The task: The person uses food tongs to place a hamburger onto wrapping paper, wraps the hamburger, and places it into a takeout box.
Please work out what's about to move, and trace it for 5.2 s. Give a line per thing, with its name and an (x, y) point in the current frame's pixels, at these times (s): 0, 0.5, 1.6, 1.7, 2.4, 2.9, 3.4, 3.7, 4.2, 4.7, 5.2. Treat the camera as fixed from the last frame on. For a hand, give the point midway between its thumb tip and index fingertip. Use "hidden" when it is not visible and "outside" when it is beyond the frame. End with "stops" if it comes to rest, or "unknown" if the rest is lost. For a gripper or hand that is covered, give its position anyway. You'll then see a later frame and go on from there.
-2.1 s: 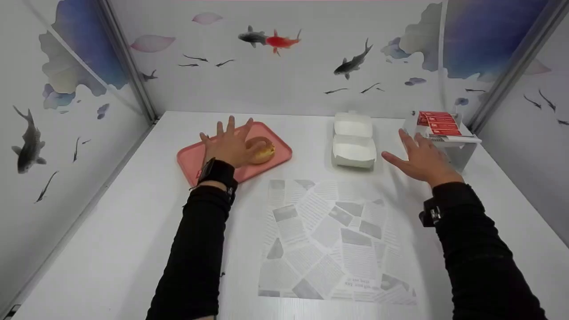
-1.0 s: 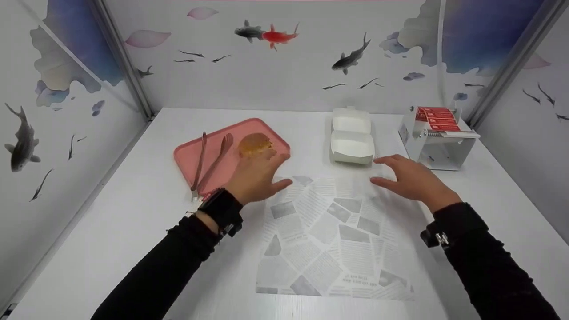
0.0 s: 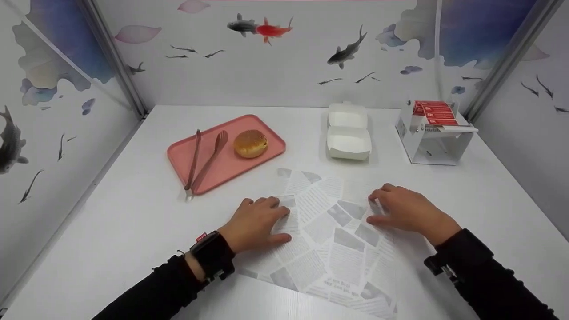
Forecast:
pink plastic tray: (227, 152) (227, 152) (227, 152) (227, 152) (226, 150) (236, 153) (246, 154) stops
metal food tongs: (202, 160) (202, 160) (202, 160) (202, 160) (202, 160) (211, 158) (221, 158) (221, 157) (222, 153) (222, 142) (251, 123)
hamburger: (251, 144) (251, 144) (251, 144) (251, 144) (251, 144) (260, 147) (270, 151) stops
left hand: (293, 226) (292, 222) (251, 181) (237, 176) (201, 185) (205, 183) (215, 180) (218, 178) (221, 172) (223, 158) (251, 150)
right hand: (373, 213) (379, 224) (315, 180) (307, 173) (280, 161) (289, 169) (297, 176) (295, 175) (297, 176) (295, 172) (291, 152)

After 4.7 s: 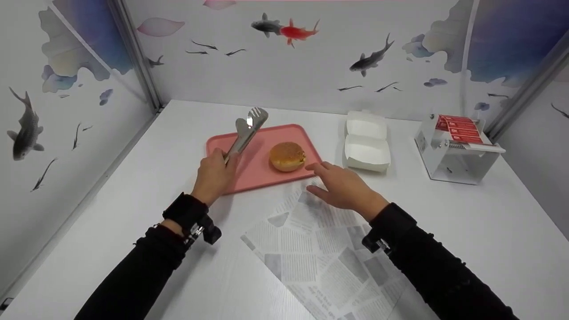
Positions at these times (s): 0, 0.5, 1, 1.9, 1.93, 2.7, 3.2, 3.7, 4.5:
metal food tongs: (239, 144) (273, 127) (324, 137) (321, 143) (322, 144) (334, 158) (330, 162) (321, 166) (313, 167)
left hand: (239, 161) (269, 155) (314, 169) (329, 183) (328, 184) (243, 173) (232, 185) stops
right hand: (311, 180) (309, 159) (310, 154) (320, 158) (321, 159) (338, 169) (337, 175) (328, 180) (321, 179)

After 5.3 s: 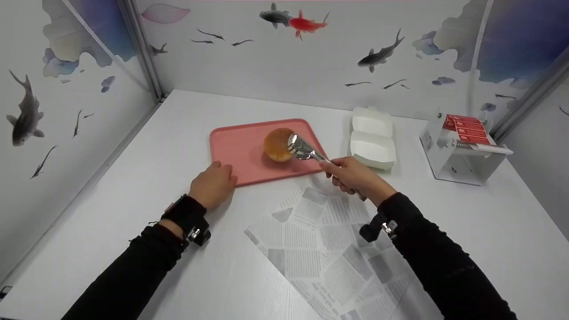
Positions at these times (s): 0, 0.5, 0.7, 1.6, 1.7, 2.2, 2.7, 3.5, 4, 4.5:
metal food tongs: (323, 161) (327, 158) (330, 158) (370, 180) (376, 186) (398, 214) (414, 246) (411, 251) (414, 251) (428, 227)
hamburger: (281, 145) (284, 141) (285, 141) (317, 158) (321, 164) (338, 192) (349, 224) (348, 230) stops
left hand: (237, 179) (237, 179) (237, 179) (237, 179) (237, 179) (237, 178) (237, 179) (237, 179) (236, 180) (248, 169)
right hand: (329, 173) (334, 171) (338, 172) (379, 195) (384, 200) (407, 230) (423, 260) (421, 266) (422, 266) (433, 244)

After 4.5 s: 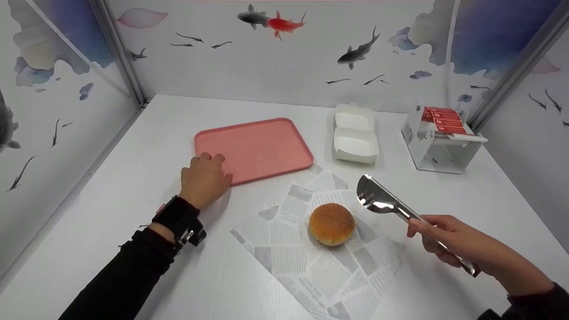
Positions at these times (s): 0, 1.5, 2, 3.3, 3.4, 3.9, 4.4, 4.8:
metal food tongs: (409, 216) (351, 157) (331, 151) (228, 154) (226, 157) (219, 155) (213, 153) (209, 151)
left hand: (233, 170) (342, 174) (326, 158) (231, 160) (229, 162) (225, 160) (219, 158) (216, 155)
right hand: (415, 232) (338, 157) (323, 159) (347, 200) (348, 201) (351, 200) stops

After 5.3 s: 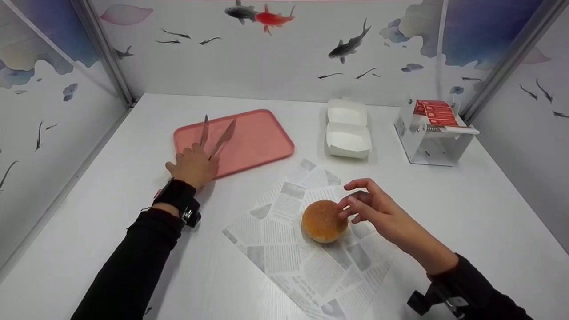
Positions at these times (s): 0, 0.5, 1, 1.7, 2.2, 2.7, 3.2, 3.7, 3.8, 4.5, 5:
left hand: (213, 157) (244, 149) (288, 176) (295, 170) (306, 166) (305, 167) (297, 173) (303, 167) (307, 167) (327, 185) (332, 207)
right hand: (349, 196) (358, 192) (355, 176) (350, 189) (353, 195) (354, 201) (353, 204) (352, 208) (352, 210) (354, 228) (358, 230)

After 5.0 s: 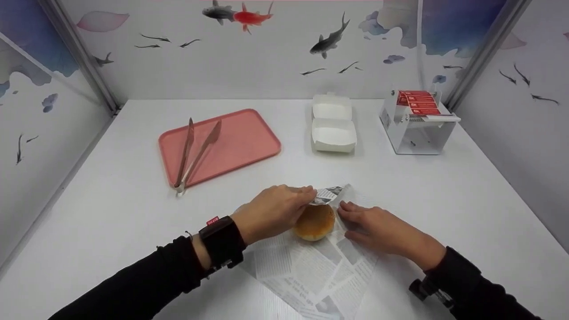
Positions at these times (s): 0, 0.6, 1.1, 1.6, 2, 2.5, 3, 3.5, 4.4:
left hand: (318, 202) (314, 223) (317, 230) (326, 226) stops
right hand: (346, 223) (344, 223) (345, 224) (344, 223) (344, 223) (343, 226) (346, 283) outside (339, 313)

